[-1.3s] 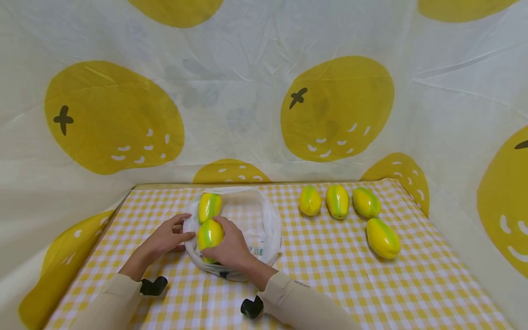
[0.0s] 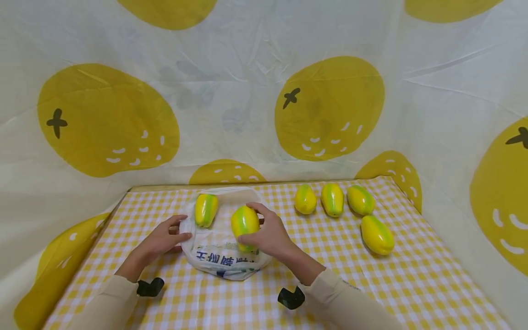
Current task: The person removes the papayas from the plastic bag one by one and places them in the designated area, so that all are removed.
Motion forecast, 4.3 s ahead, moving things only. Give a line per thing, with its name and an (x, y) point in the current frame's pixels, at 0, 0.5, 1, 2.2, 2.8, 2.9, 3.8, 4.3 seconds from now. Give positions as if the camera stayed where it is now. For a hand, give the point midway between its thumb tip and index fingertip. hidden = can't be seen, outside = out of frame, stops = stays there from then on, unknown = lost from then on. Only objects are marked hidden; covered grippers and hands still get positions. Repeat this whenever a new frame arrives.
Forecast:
yellow-green papaya: (245, 228) (263, 226) (281, 223) (309, 222) (320, 220) (322, 220) (333, 223) (335, 225)
right hand: (246, 221) (263, 220) (282, 216) (312, 214) (323, 213) (325, 213) (337, 216) (339, 219)

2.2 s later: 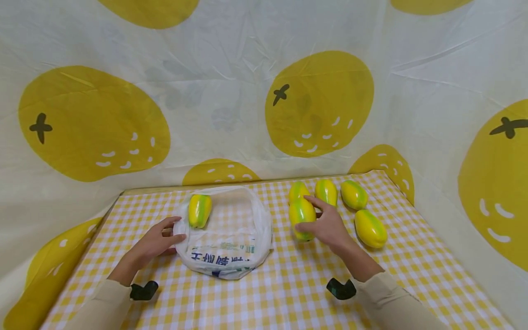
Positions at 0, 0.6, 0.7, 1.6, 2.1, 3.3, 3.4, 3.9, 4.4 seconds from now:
yellow-green papaya: (303, 219) (314, 217) (315, 217) (326, 219) (329, 221) (332, 227) (332, 228) (334, 230) (338, 232)
right hand: (306, 211) (317, 209) (319, 210) (331, 212) (333, 214) (337, 220) (337, 221) (338, 221) (335, 209)

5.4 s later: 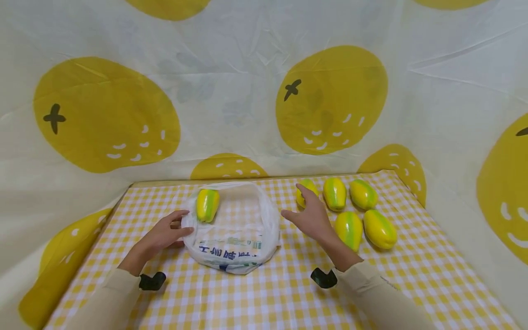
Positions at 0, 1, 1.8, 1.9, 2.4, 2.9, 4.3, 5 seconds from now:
yellow-green papaya: (207, 205) (207, 205) (207, 205) (207, 205) (208, 204) (208, 203) (214, 206) (235, 202)
right hand: (296, 197) (250, 199) (221, 202) (219, 201) (210, 202) (208, 200) (220, 203) (240, 200)

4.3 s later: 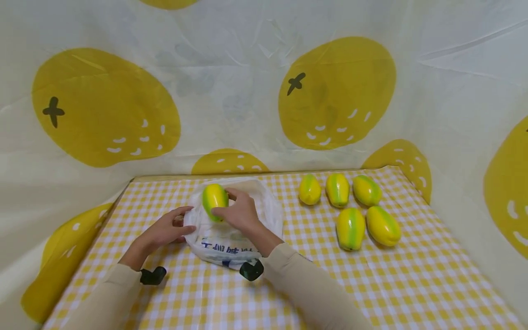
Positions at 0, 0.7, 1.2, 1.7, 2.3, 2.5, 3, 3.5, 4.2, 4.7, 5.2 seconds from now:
yellow-green papaya: (215, 202) (236, 199) (255, 200) (271, 204) (287, 209) (292, 210) (302, 215) (307, 219) (310, 222) (312, 225) (310, 227)
right hand: (221, 199) (241, 197) (262, 198) (277, 202) (296, 205) (303, 208) (312, 212) (317, 216) (319, 220) stops

